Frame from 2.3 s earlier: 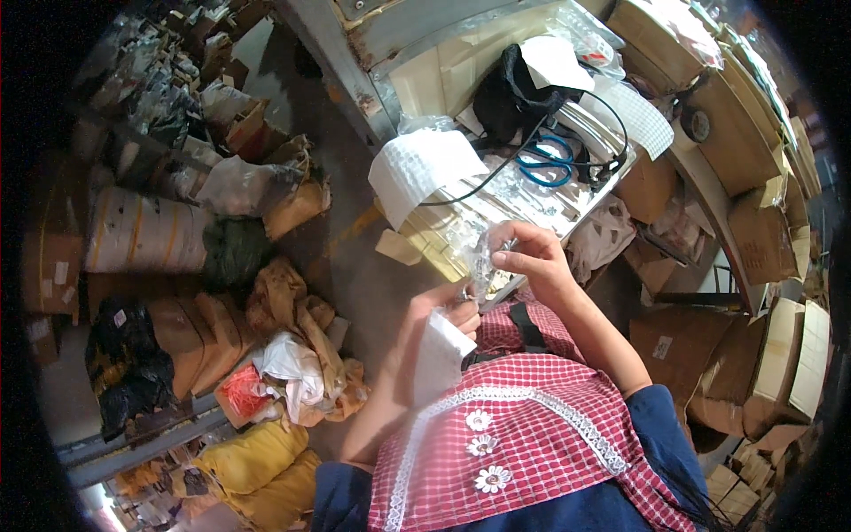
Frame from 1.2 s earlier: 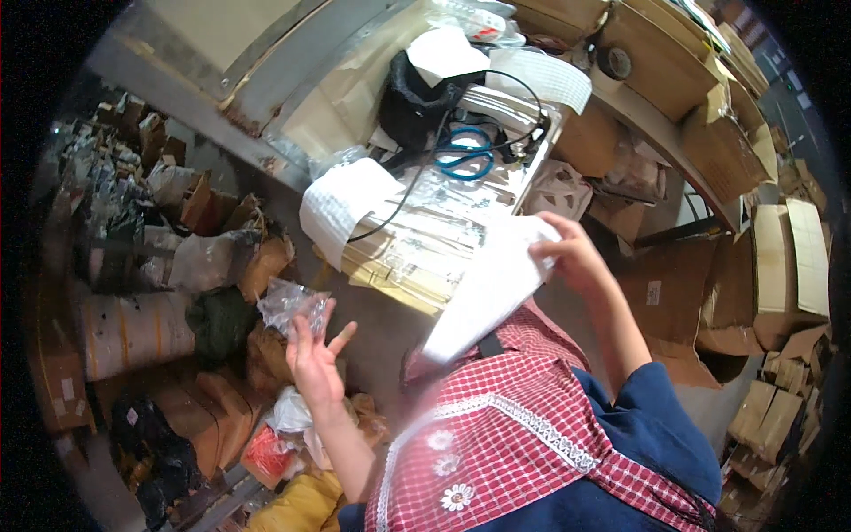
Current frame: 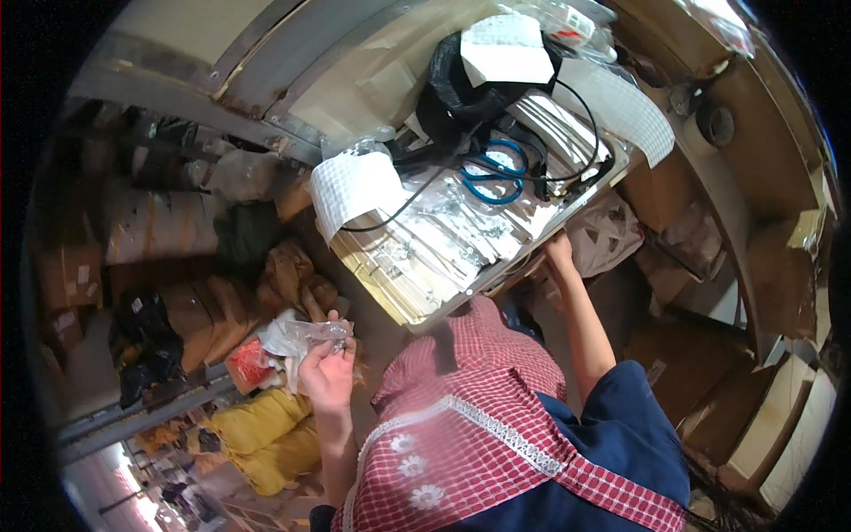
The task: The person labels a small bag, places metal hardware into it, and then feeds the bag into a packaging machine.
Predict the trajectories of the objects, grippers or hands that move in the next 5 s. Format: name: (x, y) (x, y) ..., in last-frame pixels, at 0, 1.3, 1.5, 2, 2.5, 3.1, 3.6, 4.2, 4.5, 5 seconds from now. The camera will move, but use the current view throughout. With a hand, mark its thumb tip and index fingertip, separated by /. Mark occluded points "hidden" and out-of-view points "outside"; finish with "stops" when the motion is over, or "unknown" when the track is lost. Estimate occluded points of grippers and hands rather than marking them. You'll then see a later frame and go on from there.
small clear bags with a few metal parts: (323, 332) (325, 317) (324, 320) (326, 319) (331, 320) (335, 314) (335, 319) (369, 287) (409, 289) (426, 292)
bunch of clear hardware packets: (449, 229) (449, 229) (449, 229) (449, 229) (449, 229) (449, 254) (421, 251) (455, 303) (446, 309) (508, 253)
left hand: (327, 342)/(322, 315) (327, 328)/(320, 307) (325, 329)/(319, 309) (327, 328)/(317, 310) (331, 328)/(328, 309) (335, 321)/(332, 305) (337, 326)/(333, 311) (370, 289)/(372, 275) (416, 291)/(418, 276) (431, 309)/(439, 293)
right hand: (546, 235)/(554, 224) (471, 208)/(464, 194) (469, 206)/(461, 187) (477, 208)/(466, 203) (465, 187)/(462, 174) (464, 259)/(459, 248) (417, 250)/(399, 230) (456, 313)/(437, 282) (457, 317)/(445, 295) (525, 276)/(518, 244)

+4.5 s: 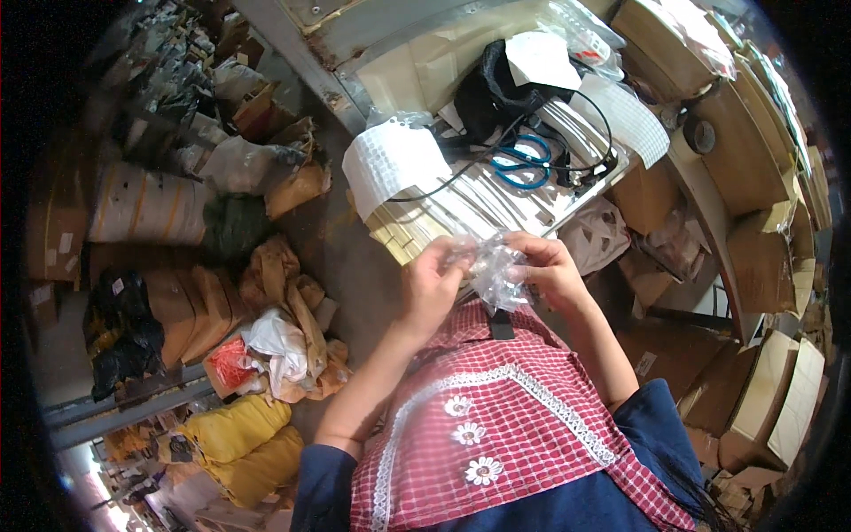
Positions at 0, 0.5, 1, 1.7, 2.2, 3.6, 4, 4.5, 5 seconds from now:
small clear bags with a few metal parts: (460, 255) (459, 270) (445, 276) (424, 284) (369, 307) (195, 143) (223, 68) (219, 35) (211, 22)
bunch of clear hardware packets: (500, 273) (547, 225) (541, 215) (511, 215) (400, 284) (250, 61) (297, 35) (277, 12) (243, 14)
left hand: (468, 257)/(470, 244) (464, 287)/(472, 271) (472, 290)/(474, 282) (427, 275)/(429, 263) (335, 295)/(363, 289) (189, 148)/(197, 141) (212, 73)/(215, 68) (214, 37)/(218, 34) (198, 36)/(203, 33)
right hand: (513, 278)/(501, 258) (565, 244)/(557, 216) (563, 233)/(553, 213) (536, 224)/(522, 212) (420, 292)/(399, 275) (247, 56)/(247, 55) (296, 30)/(296, 32) (275, 9)/(273, 12) (242, 10)/(242, 14)

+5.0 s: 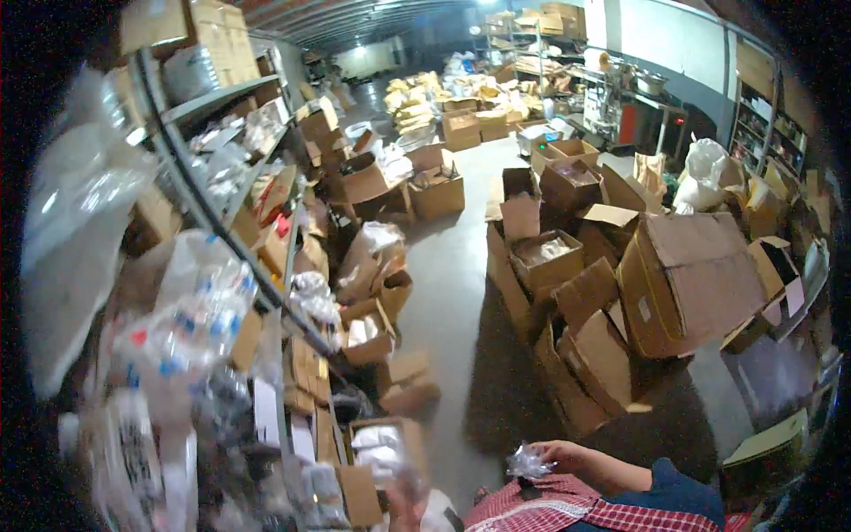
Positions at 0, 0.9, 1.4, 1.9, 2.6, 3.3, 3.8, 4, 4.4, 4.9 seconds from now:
small clear bags with a few metal parts: (449, 470) (375, 211) hidden hidden (470, 95) (478, 85) (511, 76) (514, 77) (523, 79) (542, 76)
bunch of clear hardware packets: (528, 463) (456, 203) (485, 168) (503, 138) hidden hidden hidden hidden hidden hidden
left hand: (396, 479)/(408, 469) (367, 209)/(374, 209) (427, 143)/(430, 144) (430, 124)/(432, 124) (470, 95)/(471, 94) (476, 84)/(477, 85) (509, 75)/(511, 76) (512, 76)/(513, 77) (522, 78)/(523, 79) (541, 75)/(542, 76)
right hand: (536, 463)/(521, 454) (460, 199)/(455, 201) (489, 166)/(486, 167) (506, 137)/(503, 139) (533, 133)/(531, 134) (500, 58)/(501, 60) (511, 56)/(513, 58) (521, 54)/(522, 57) (536, 55)/(535, 58) (567, 90)/(566, 89)

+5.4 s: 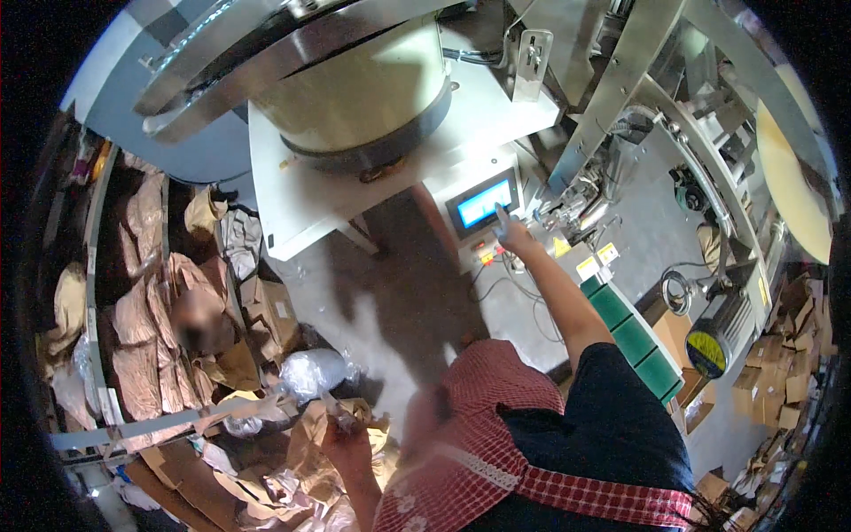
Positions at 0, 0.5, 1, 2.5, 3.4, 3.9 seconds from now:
small clear bags with a few metal parts: (340, 415) (333, 401) (342, 413) (338, 416) (346, 416) (366, 388)
left hand: (328, 417)/(333, 408) (320, 402)/(327, 397) (326, 414)/(333, 416) (328, 422)/(334, 415) (332, 419)/(338, 415) (350, 395)/(360, 385)
right hand: (495, 233)/(497, 204) (491, 230)/(495, 201) (487, 242)/(489, 216) (479, 247)/(485, 221) (484, 242)/(491, 213) (486, 269)/(490, 265)

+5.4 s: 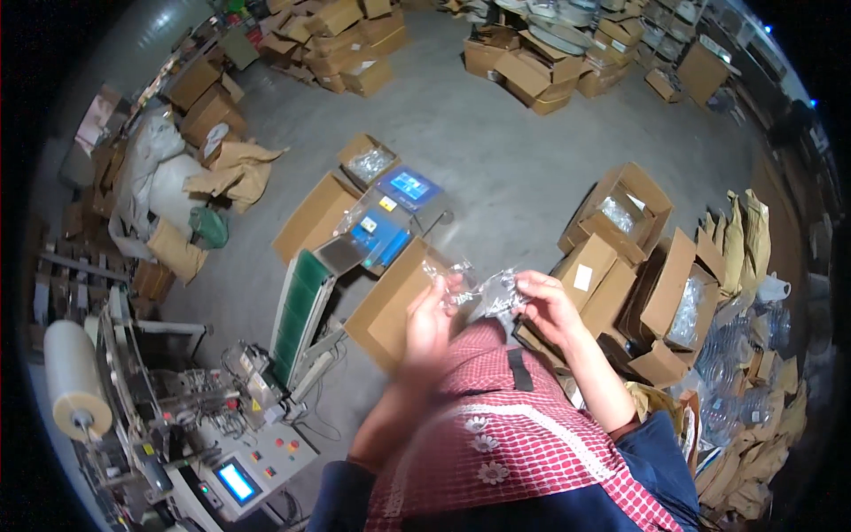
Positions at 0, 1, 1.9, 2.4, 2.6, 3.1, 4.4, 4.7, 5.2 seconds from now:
small clear bags with a few metal parts: (479, 290) (441, 46) (291, 46) (210, 88) (192, 113) (137, 209) (61, 334) stops
left hand: (437, 280)/(453, 277) (439, 50)/(442, 52) (280, 53)/(295, 48) (207, 88)/(210, 89) (194, 111)/(197, 112) (139, 208)/(142, 209) (62, 338)/(60, 339) (62, 328)/(66, 335) (61, 335)/(63, 340)
right hand: (521, 282)/(513, 281) (454, 49)/(447, 51) (298, 42)/(296, 45) (215, 86)/(216, 86) (195, 109)/(196, 109) (139, 199)/(141, 205) (56, 332)/(59, 340) (56, 340)/(60, 346) (59, 333)/(60, 337)

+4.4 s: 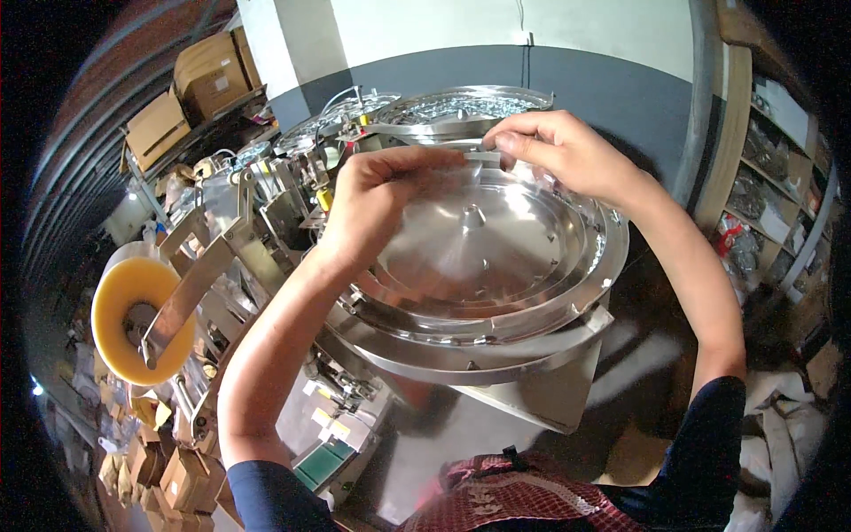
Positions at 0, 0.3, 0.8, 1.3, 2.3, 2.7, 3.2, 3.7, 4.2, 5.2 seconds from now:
small clear bags with a few metal parts: (489, 170) (501, 167) (472, 157) (480, 151) (474, 192) (478, 195) (463, 180) (471, 176) (492, 196) (464, 209)
left hand: (427, 188)/(456, 164) (500, 194)/(476, 208) (456, 178)/(454, 181) (465, 185)/(463, 179) (468, 199)/(463, 196) (475, 208)/(469, 210) (467, 204)/(459, 199) (459, 183)/(458, 186) (444, 193)/(437, 186) (442, 164)/(426, 170)
right hand: (500, 142)/(484, 148) (481, 127)/(464, 147) (499, 157)/(490, 154) (508, 149)/(502, 150) (486, 197)/(484, 201) (500, 198)/(499, 215) (491, 203)/(477, 193) (482, 169)/(475, 171) (493, 161)/(485, 160) (468, 179)/(464, 167)

